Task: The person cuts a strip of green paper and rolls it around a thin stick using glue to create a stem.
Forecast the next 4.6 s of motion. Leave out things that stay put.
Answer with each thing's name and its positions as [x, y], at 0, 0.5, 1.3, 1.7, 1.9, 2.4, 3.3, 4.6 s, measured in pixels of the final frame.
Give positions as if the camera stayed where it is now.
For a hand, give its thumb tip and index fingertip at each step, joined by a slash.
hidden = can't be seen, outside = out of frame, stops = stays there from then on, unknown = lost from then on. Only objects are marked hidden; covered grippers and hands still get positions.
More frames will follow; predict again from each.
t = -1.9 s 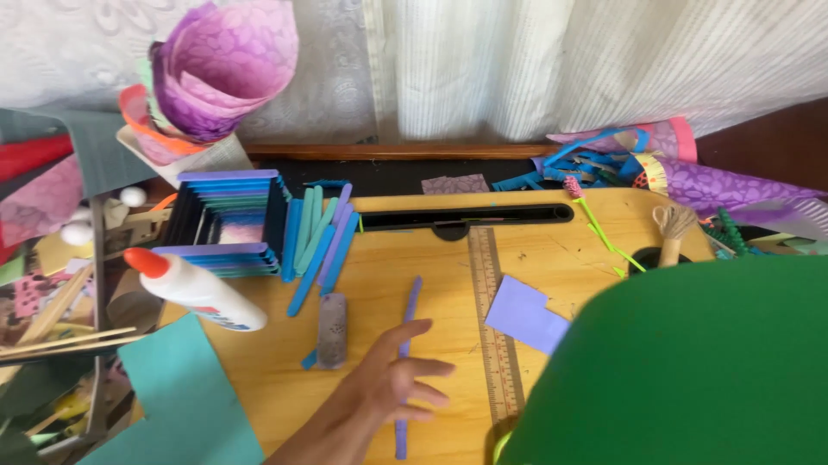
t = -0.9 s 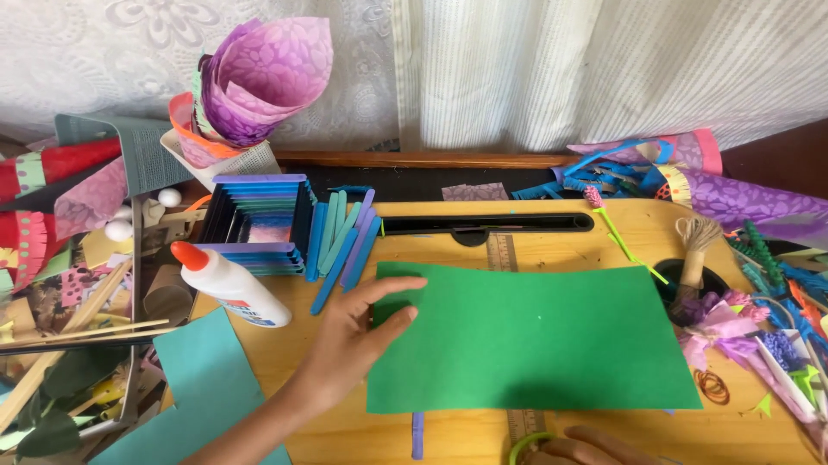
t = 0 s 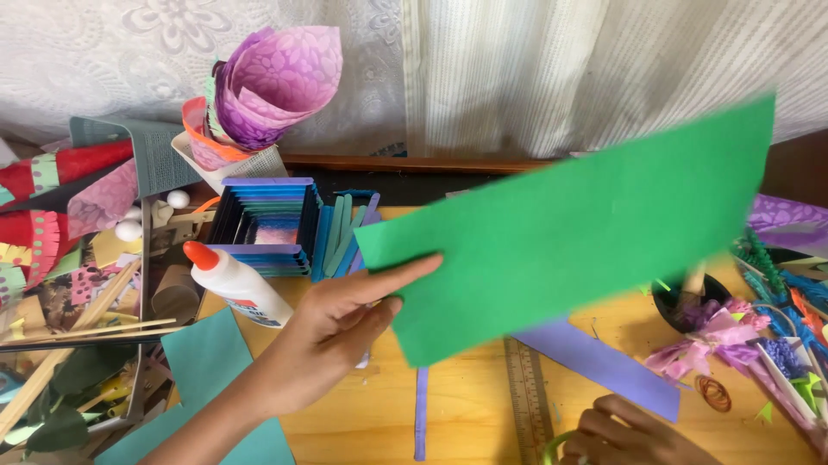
large green paper sheet: [569, 239] [440, 197] [479, 228] [447, 222] [458, 225] [471, 234] [467, 235] [482, 243]
green-handled scissors: [556, 451] [565, 416] [563, 345] [547, 357] [547, 354] [548, 374] [554, 376] [558, 368]
left hand: [399, 302]/[434, 265] [440, 249]/[439, 178] [437, 279]/[473, 199] [410, 284]/[435, 186] [419, 293]/[446, 196] [431, 301]/[457, 204] [434, 303]/[454, 199] [450, 320]/[475, 222]
right hand: [567, 457]/[577, 458] [592, 425]/[580, 404] [599, 439]/[517, 356] [571, 417]/[513, 350] [552, 402]/[509, 380] [521, 390]/[529, 419] [530, 378]/[532, 411] [539, 426]/[543, 421]

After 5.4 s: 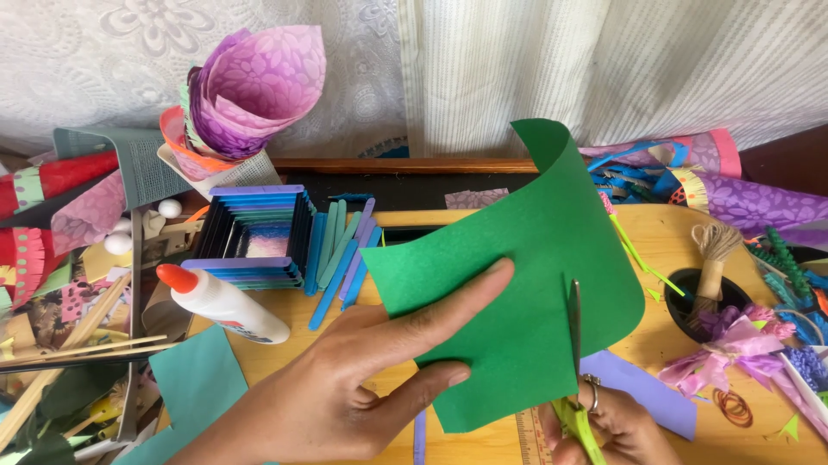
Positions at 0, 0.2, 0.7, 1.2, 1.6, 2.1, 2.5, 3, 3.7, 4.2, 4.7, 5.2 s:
large green paper sheet: [517, 284] [514, 277] [481, 271] [494, 329] [545, 369] [554, 372] [546, 354] [553, 360] [547, 356] [556, 351] [569, 339] [571, 314]
green-handled scissors: [576, 394] [575, 391] [566, 402] [628, 446] [656, 428] [643, 426] [651, 417] [657, 423] [655, 417] [644, 420] [643, 427] [638, 428]
left hand: [463, 370]/[500, 270] [467, 371]/[501, 274] [470, 376]/[469, 245] [450, 409]/[499, 297] [457, 456]/[534, 365] [466, 451]/[548, 375] [455, 393]/[514, 325] [460, 408]/[520, 340] [460, 407]/[523, 337] [467, 424]/[530, 345] [472, 429]/[536, 356] [480, 429]/[546, 346]
right hand: [559, 459]/[539, 426] [566, 454]/[536, 421] [571, 387]/[557, 396] outside/[706, 461] [710, 446]/[719, 451] outside/[753, 462] outside [731, 452]/outside outside [698, 457]/outside outside outside

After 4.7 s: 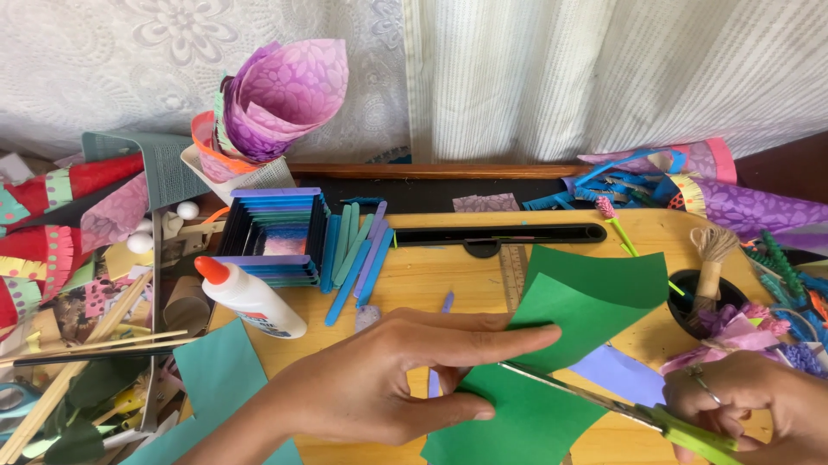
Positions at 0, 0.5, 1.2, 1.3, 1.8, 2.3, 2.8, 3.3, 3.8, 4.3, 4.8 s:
large green paper sheet: [576, 323] [578, 301] [577, 290] [578, 286] [618, 292] [616, 278] stops
small green paper square: hidden [516, 422] [525, 419] [529, 431] [488, 413] [516, 429] [524, 454] [501, 463] [515, 452] stops
green-handled scissors: [644, 415] [640, 417] [644, 320] [591, 323] [616, 300] [589, 320] [590, 312] stops
left hand: [487, 406]/[547, 337] [496, 406]/[555, 327] [498, 407]/[449, 332] [502, 426]/[436, 336] [468, 434]/[465, 401] [471, 426]/[491, 393] [490, 448]/[512, 431] [493, 433]/[501, 447] [503, 431]/[509, 445] [504, 437]/[470, 454] [512, 447]/outside
right hand: [693, 457]/[705, 464] [671, 457]/[683, 463] [629, 365]/[618, 330] [608, 373]/[597, 326] [658, 350]/[671, 309] [626, 361]/[609, 325] [533, 422]/[526, 407] [504, 424]/[500, 418] [531, 425]/[510, 410] [521, 433]/[525, 427] [525, 428]/[516, 437]

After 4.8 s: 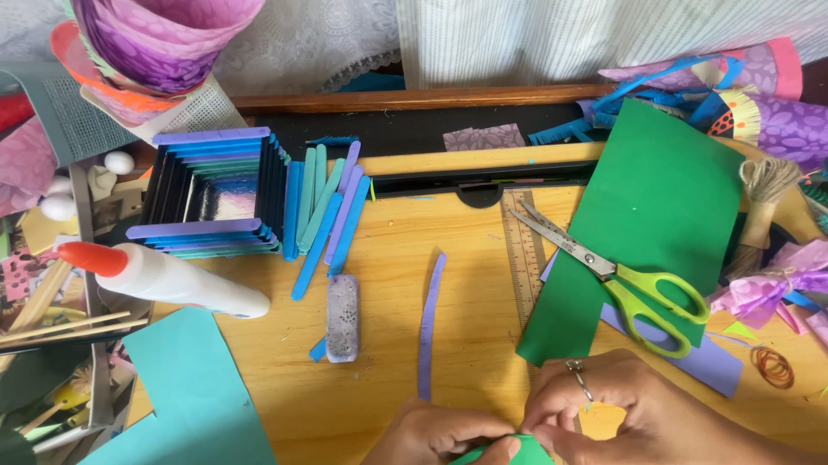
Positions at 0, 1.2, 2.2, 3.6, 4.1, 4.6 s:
left hand: [518, 442]/[511, 462] [513, 444]/[521, 452] [521, 451]/outside outside unknown
right hand: [536, 433]/[524, 439] [522, 440]/[527, 425] [536, 452]/[545, 442] outside/[538, 458] [558, 464]/[536, 430] outside/[534, 464]

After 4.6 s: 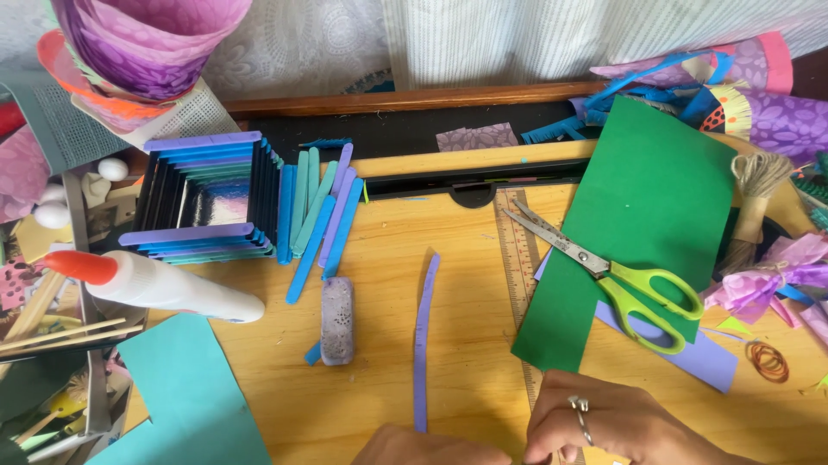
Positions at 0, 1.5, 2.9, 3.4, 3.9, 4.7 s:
left hand: [469, 463]/[483, 463] [563, 400]/[559, 402] [524, 454]/outside [477, 458]/outside outside outside

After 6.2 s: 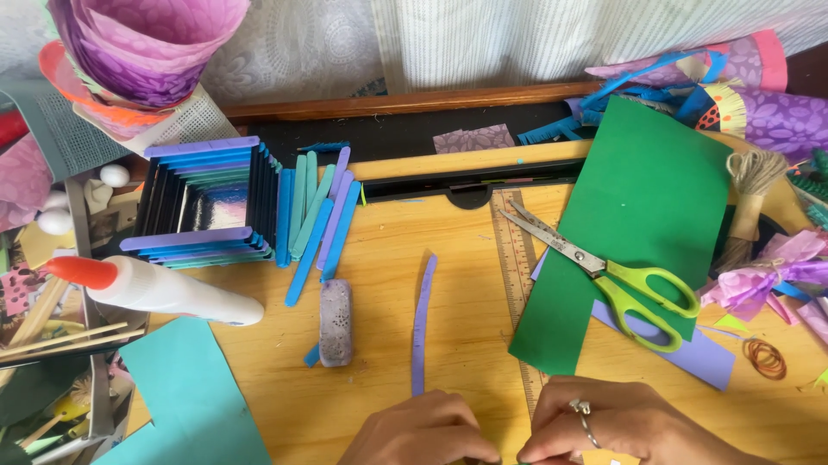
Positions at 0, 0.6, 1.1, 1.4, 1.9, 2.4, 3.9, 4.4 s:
small green paper square: hidden [510, 461] [512, 460] [514, 460] [518, 450] [514, 443] [508, 462] [524, 463]
left hand: [490, 455]/outside outside/[495, 463] outside [500, 445]/outside [491, 450]/[462, 445] [482, 434]/[428, 453] outside unknown
right hand: outside [530, 464]/[537, 453] [532, 458]/outside outside/[525, 460] [539, 439]/[532, 437] [546, 420]/[533, 430] outside/[517, 451] outside/[523, 461]

